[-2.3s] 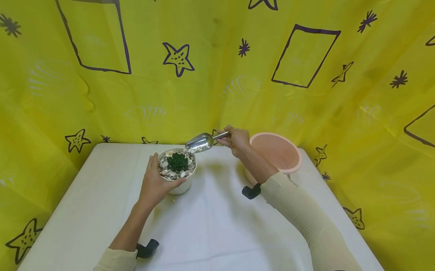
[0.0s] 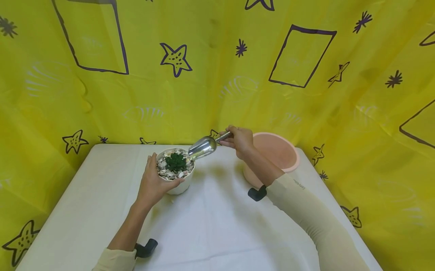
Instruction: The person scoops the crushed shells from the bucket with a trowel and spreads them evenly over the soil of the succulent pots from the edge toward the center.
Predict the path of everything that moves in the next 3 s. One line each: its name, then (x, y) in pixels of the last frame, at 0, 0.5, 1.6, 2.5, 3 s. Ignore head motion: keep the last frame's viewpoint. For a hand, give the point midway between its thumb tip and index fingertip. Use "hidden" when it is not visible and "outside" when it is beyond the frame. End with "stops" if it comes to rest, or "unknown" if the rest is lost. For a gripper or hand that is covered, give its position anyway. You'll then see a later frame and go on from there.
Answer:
metal scoop trowel: (207, 145) (206, 145) (205, 146) (270, 127) (273, 153)
right hand: (230, 129) (227, 126) (229, 126) (302, 112) (284, 130)

